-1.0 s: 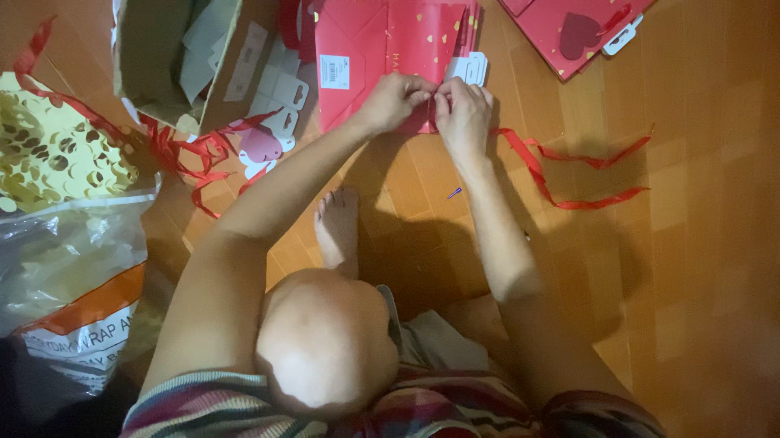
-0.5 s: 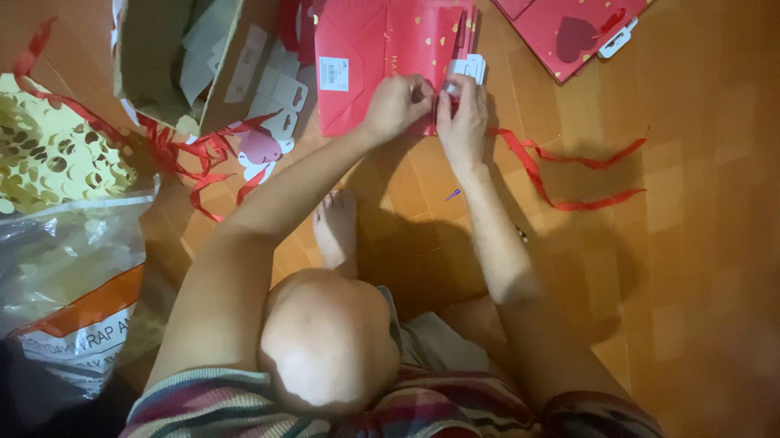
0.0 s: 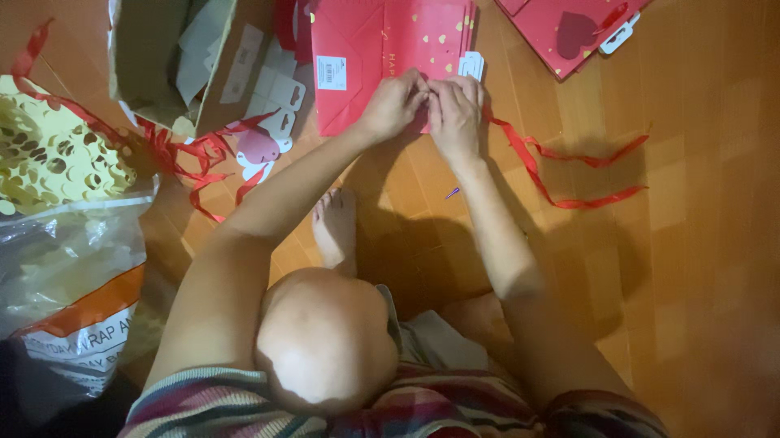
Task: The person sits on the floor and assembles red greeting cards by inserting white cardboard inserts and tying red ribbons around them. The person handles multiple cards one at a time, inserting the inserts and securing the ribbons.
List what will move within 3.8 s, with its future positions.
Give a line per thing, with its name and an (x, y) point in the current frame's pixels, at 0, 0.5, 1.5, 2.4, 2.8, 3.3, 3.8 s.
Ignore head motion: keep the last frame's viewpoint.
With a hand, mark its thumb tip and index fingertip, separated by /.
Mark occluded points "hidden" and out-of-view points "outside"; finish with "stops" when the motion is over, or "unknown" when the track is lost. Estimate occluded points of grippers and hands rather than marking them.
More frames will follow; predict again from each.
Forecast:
open cardboard box: (185, 58) (185, 58) (56, 62) (89, 57) stops
dark red heart-shaped tag: (257, 145) (257, 145) (257, 145) (291, 119) (341, 52) (351, 66) (346, 67)
left hand: (425, 91)/(421, 89) (352, 82)/(366, 56) (176, 42)/(159, 15) (289, 120)/(282, 107) (318, 77)/(301, 44) (349, 94)/(343, 47) (334, 94)/(335, 63)

